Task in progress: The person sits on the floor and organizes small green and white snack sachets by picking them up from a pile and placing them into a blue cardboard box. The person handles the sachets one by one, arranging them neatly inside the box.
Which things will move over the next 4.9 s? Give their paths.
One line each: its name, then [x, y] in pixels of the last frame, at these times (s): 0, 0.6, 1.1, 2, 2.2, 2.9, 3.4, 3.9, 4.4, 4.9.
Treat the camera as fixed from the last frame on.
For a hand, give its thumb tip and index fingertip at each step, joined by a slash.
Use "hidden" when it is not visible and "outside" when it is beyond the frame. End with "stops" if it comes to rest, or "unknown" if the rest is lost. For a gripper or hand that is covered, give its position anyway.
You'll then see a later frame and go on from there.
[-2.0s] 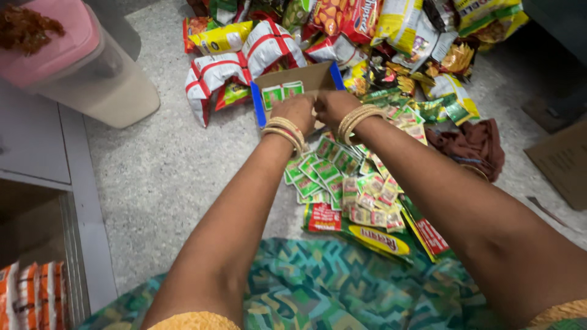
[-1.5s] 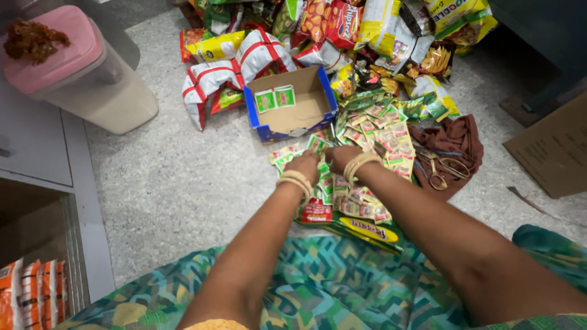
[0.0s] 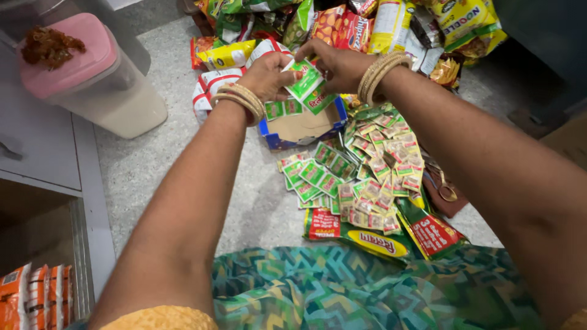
green and white sachet strip: [310, 88] [290, 100] [280, 97] [276, 101] [286, 103] [286, 103] [286, 103] [286, 103] [286, 103] hidden
green and white sachet strip: hidden hidden hidden hidden hidden hidden [322, 173] [325, 175] [315, 118] [284, 107]
left hand: [299, 74]/[297, 71] [277, 103]/[272, 97] [280, 113]/[282, 107] [292, 119]/[293, 114] [296, 125]/[298, 113] [318, 173]/[319, 162] [316, 185]/[313, 165] [311, 164]/[311, 161] [286, 120]/[279, 111] [286, 125]/[289, 118]
right hand: [323, 98]/[302, 58] [309, 104]/[305, 93] [301, 111]/[296, 104] [295, 110]/[295, 105] [299, 111]/[299, 108] [342, 161]/[337, 147] [326, 190]/[333, 166] [332, 178]/[334, 167] [329, 116]/[329, 110] [303, 111]/[301, 104]

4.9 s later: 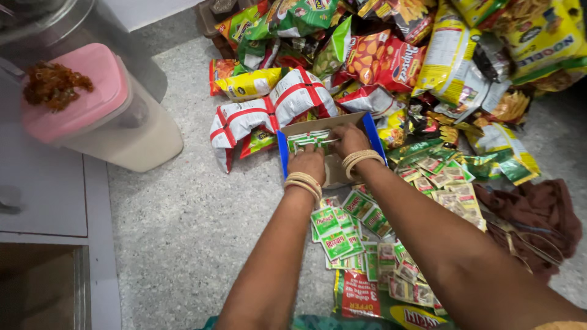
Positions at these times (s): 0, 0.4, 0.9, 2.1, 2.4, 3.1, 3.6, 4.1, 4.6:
green and white sachet strip: hidden hidden hidden [375, 205] [370, 201] [363, 201] [348, 162] [316, 149] [318, 148]
left hand: [317, 163]/[319, 154] [319, 161]/[318, 152] [319, 167]/[317, 154] [369, 203]/[357, 184] [365, 203]/[353, 185] [347, 195]/[347, 191] [322, 157]/[321, 155] [297, 151]/[288, 134] [297, 149]/[298, 139]
right hand: [334, 145]/[332, 138] [330, 143]/[341, 129] [329, 145]/[336, 132] [387, 193]/[385, 188] [387, 204]/[383, 192] [375, 211]/[378, 195] [372, 161]/[370, 155] [338, 162]/[336, 149] [336, 150]/[343, 131]

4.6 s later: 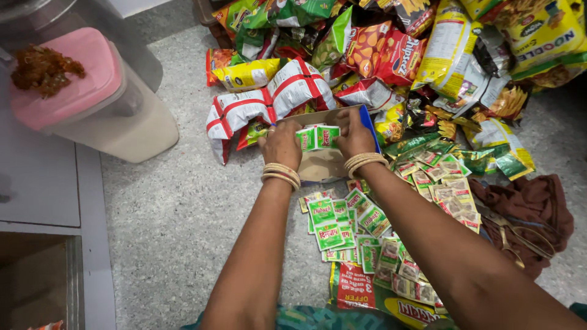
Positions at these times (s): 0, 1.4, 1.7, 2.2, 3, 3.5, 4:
green and white sachet strip: hidden hidden hidden [328, 201] [340, 170] [315, 142] [302, 142]
left hand: [296, 138]/[297, 127] [303, 145]/[305, 139] [329, 156]/[326, 156] [314, 201]/[313, 187] [315, 169]/[309, 169] [315, 155]/[312, 149] [311, 156]/[311, 155]
right hand: [335, 140]/[343, 120] [329, 144]/[337, 126] [334, 146]/[337, 143] [338, 208]/[341, 201] [348, 172]/[348, 168] [327, 144]/[325, 134] [315, 147]/[314, 139]

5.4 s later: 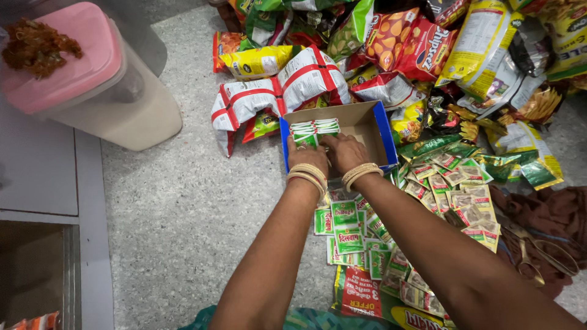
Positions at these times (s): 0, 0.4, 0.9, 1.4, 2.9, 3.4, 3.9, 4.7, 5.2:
green and white sachet strip: hidden hidden [347, 207] [354, 202] [337, 139] [336, 139] [338, 132] [340, 121] [339, 122]
left hand: [321, 158]/[317, 147] [324, 151]/[326, 145] [339, 209]/[337, 185] [346, 207]/[341, 198] [337, 154]/[331, 137] [336, 157]/[325, 137] [333, 141]/[315, 120] [334, 130]/[313, 114] [336, 126]/[315, 114]
right hand: [327, 152]/[323, 142] [340, 151]/[334, 141] [359, 205]/[361, 194] [358, 224]/[363, 209] [355, 131]/[356, 131] [353, 131]/[354, 130] [358, 125]/[358, 121] [346, 123]/[357, 108] [345, 123]/[346, 110]

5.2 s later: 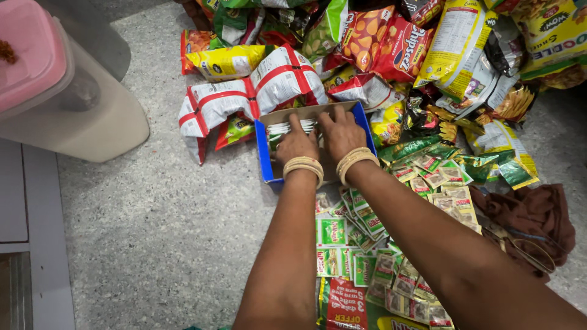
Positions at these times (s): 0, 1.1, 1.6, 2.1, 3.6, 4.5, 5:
green and white sachet strip: [317, 129] [318, 128] [322, 122] [322, 127] [330, 119] [330, 119] hidden
green and white sachet strip: hidden hidden hidden hidden [359, 199] [327, 146] [320, 132]
left hand: [315, 133]/[293, 121] [318, 133]/[291, 124] [318, 138]/[293, 126] [307, 145]/[292, 121] [330, 175]/[329, 184] [319, 149]/[316, 143] [305, 135]/[298, 124]
right hand: [323, 130]/[324, 117] [318, 135]/[330, 116] [321, 144]/[318, 129] [335, 133]/[326, 126] [374, 208]/[372, 200] [346, 134]/[339, 130] [331, 135]/[329, 128]

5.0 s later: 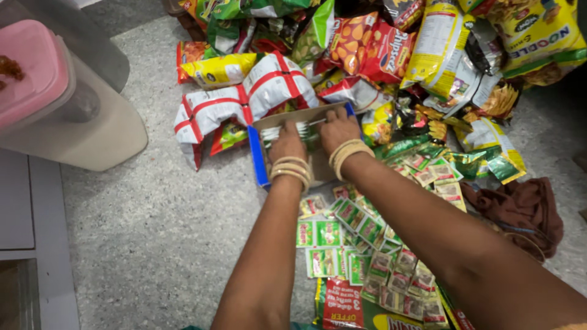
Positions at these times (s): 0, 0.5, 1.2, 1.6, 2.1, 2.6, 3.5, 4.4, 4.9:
green and white sachet strip: hidden hidden hidden hidden hidden hidden [354, 210] [353, 189] [330, 147]
left hand: [298, 138]/[291, 128] [307, 144]/[292, 126] [305, 137]/[287, 123] [304, 138]/[288, 124] [306, 137]/[288, 121] [295, 139]/[290, 127] [344, 207]/[333, 193] [331, 183]/[330, 180] [307, 149]/[303, 149]
right hand: [322, 137]/[321, 130] [325, 132]/[325, 125] [324, 128]/[321, 120] [323, 126]/[328, 119] [322, 138]/[318, 124] [324, 143]/[318, 136] [366, 224]/[365, 199] [370, 195]/[369, 186] [351, 144]/[347, 137]

